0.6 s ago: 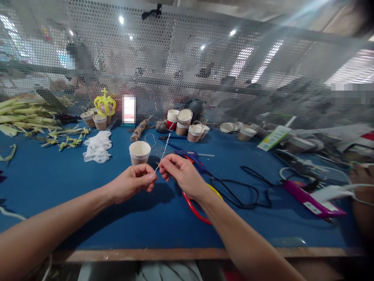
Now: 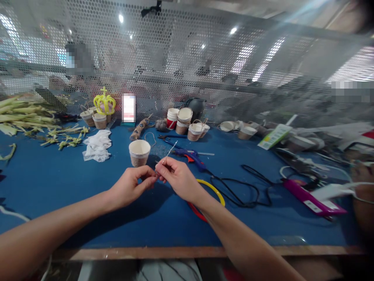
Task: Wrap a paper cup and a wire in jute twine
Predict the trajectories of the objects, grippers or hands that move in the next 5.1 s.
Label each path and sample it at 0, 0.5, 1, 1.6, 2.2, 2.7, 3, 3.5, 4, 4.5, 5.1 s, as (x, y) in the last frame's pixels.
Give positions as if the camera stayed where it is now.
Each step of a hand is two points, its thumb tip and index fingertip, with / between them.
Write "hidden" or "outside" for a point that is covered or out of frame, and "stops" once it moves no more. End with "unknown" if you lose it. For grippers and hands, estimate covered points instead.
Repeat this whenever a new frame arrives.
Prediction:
thin metal wire: (165, 158) (163, 158) (163, 157) (163, 158) (165, 160) (160, 166) (159, 168) (155, 171) (149, 155) (168, 135) (159, 141)
twine-wrapped paper cup: (139, 153) (139, 153) (139, 153) (139, 153) (139, 153) (139, 153) (139, 153) (139, 153) (139, 153) (136, 145) (121, 131)
left hand: (157, 179)/(155, 183) (157, 178)/(155, 183) (157, 177)/(152, 184) (156, 176)/(153, 183) (158, 177)/(156, 182) (154, 175)/(153, 183) (154, 175)/(153, 184) (152, 164)/(155, 174) (146, 152)/(149, 155) (140, 146)/(134, 128) (145, 136)/(143, 128)
right hand: (156, 165)/(159, 172) (156, 165)/(160, 174) (155, 165)/(158, 173) (156, 165)/(158, 174) (163, 158)/(165, 161) (164, 156)/(165, 160) (165, 155)/(165, 158) (171, 148)/(172, 152) (160, 157)/(161, 164) (172, 146)/(171, 152) (162, 156)/(162, 160)

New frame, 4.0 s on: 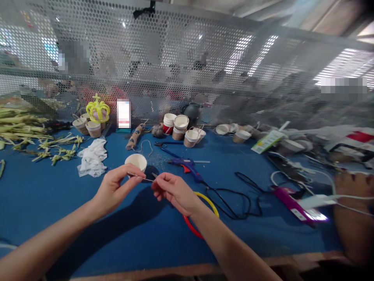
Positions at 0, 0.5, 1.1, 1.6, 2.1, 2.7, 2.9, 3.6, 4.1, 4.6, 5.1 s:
thin metal wire: (144, 179) (163, 155) (154, 160) (146, 162) (146, 165) (146, 160) (147, 162) stops
twine-wrapped paper cup: (136, 165) (132, 159) (116, 146) stops
blue hot glue gun: (186, 165) (186, 165) (186, 165) (186, 165) (185, 162) (191, 151) (192, 162) (188, 163) (188, 162) (187, 164) (185, 162)
left hand: (141, 178)/(144, 180) (135, 162)/(129, 142) (140, 156)/(137, 144) (149, 163)/(153, 166) (150, 167)/(149, 170) (152, 161)/(147, 165) stops
right hand: (156, 180)/(157, 185) (167, 169)/(166, 173) (157, 178)/(158, 181) (184, 163)/(182, 160) (191, 170)/(190, 167) (182, 162)/(177, 164) (179, 167)/(180, 177) (178, 171)/(180, 178) (178, 170)/(180, 177) (178, 174)/(180, 182) (177, 171)/(182, 181)

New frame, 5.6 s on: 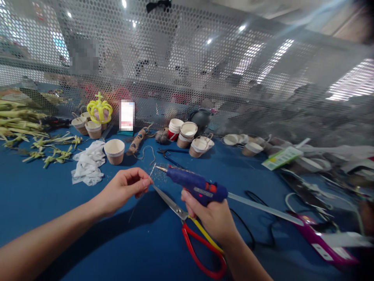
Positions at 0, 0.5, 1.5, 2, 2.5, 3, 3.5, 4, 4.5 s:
thin metal wire: (143, 190) (142, 194) (138, 169) (140, 170) (138, 178) (143, 177) (178, 173) (183, 179) (168, 161)
blue hot glue gun: (195, 184) (195, 184) (192, 170) (186, 178) (190, 181) (190, 181) (190, 181) hidden hidden
strand of jute twine: (150, 148) (150, 148) (150, 148) (150, 148) (150, 148) (150, 148) (150, 148) (157, 156) (154, 161)
left hand: (151, 181)/(149, 186) (151, 182)/(151, 187) (143, 169)/(141, 171) (145, 170)/(143, 173) (146, 172)/(144, 175) (149, 173)/(145, 174) (150, 159)/(155, 162) (154, 159)/(155, 161) (147, 161)/(148, 162)
right hand: (183, 192)/(186, 205) (183, 190)/(184, 200) (190, 172)/(196, 180) (187, 177)/(193, 183) (174, 161)/(174, 157) (149, 170)/(146, 172) (181, 161)/(181, 165) (185, 165)/(185, 169) (168, 158)/(166, 158)

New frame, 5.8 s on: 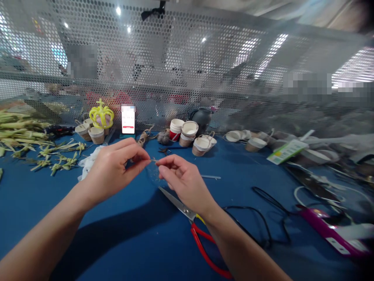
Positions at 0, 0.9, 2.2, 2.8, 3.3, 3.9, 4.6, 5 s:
right hand: (159, 167)/(157, 167) (159, 166)/(157, 170) (157, 167)/(156, 173) (159, 166)/(158, 176) (158, 168)/(157, 177) (160, 168)/(160, 177) (162, 167)/(162, 177) (159, 171)/(160, 180)

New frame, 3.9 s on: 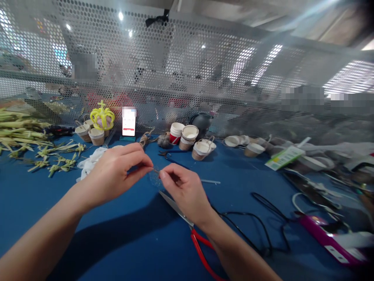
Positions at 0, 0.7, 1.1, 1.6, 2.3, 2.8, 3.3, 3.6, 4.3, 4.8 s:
thin metal wire: (162, 174) (162, 173) (160, 176) (162, 176) (161, 177) (156, 185) (163, 173) (162, 172) (158, 181) (164, 171)
strand of jute twine: (156, 170) (157, 170) (156, 172) (158, 172) (157, 174) (153, 182) (159, 170) (158, 170) (154, 179) (160, 168)
left hand: (149, 166)/(150, 169) (150, 171)/(149, 173) (150, 168)/(150, 170) (150, 170)/(153, 172) (151, 174)/(148, 177) (151, 177)/(147, 181) (154, 173)/(153, 176) (152, 175)/(152, 177) (150, 172)/(151, 177) (156, 173)/(154, 177)
right hand: (161, 172)/(161, 182) (164, 172)/(164, 182) (161, 176)/(161, 185) (164, 174)/(163, 184) (161, 176)/(161, 185) (159, 183)/(159, 192) (164, 171)/(162, 181) (163, 172)/(163, 180) (159, 180)/(159, 190) (166, 169)/(165, 179)

